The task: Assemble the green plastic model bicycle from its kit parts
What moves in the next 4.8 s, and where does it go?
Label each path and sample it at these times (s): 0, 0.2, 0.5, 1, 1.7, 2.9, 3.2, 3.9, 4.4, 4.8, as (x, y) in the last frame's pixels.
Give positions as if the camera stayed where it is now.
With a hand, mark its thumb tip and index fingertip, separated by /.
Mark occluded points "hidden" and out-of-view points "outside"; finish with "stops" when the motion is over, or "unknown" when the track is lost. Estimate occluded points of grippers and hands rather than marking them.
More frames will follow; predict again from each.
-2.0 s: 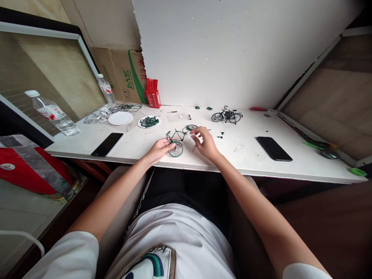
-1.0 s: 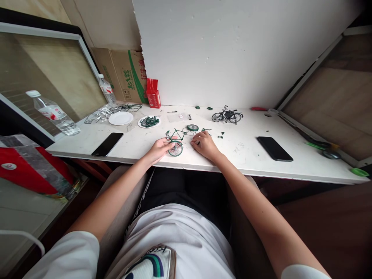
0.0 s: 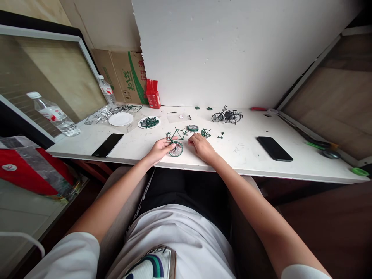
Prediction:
right hand: (192, 142)/(188, 145) (188, 144)/(184, 148) (179, 148)/(176, 150) (180, 147)/(178, 150) (178, 148)/(177, 149) (178, 147)/(178, 147) (179, 145)/(178, 146) (178, 150)/(175, 149) (175, 151)/(175, 146) (177, 150)/(176, 150)

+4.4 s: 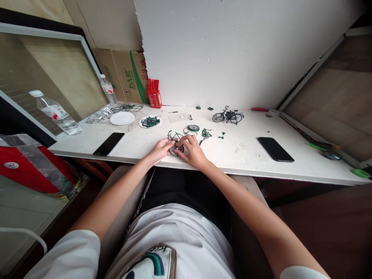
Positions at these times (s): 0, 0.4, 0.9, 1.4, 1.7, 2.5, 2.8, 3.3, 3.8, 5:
right hand: (176, 150)/(176, 145) (178, 150)/(176, 149) (176, 152)/(176, 149) (176, 151)/(176, 147) (178, 150)/(177, 148) (187, 150)/(179, 149) (186, 149)/(178, 150) (180, 148)/(177, 146) stops

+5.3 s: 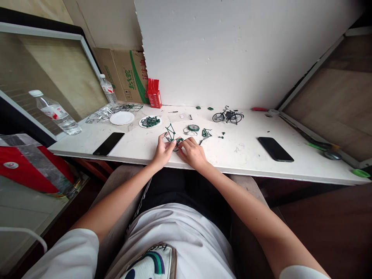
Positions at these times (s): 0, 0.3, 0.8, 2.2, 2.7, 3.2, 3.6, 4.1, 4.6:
green model bicycle frame with wheel: (173, 137) (176, 136) (177, 137) (176, 133) (176, 132) (177, 132) (178, 132) (179, 135) (178, 138)
left hand: (176, 140)/(170, 133) (175, 138)/(175, 134) (177, 140)/(177, 136) (180, 140)/(180, 134) (180, 140)/(179, 130) (181, 142)/(180, 131) (182, 142)/(179, 129) (181, 143)/(179, 129) (181, 143)/(180, 132)
right hand: (179, 147)/(179, 148) (180, 146)/(179, 146) (180, 146)/(179, 147) (184, 142)/(183, 143) (185, 140)/(183, 141) (181, 139)/(182, 141) (184, 140)/(183, 142) (183, 141)/(183, 141) (180, 143)/(180, 145)

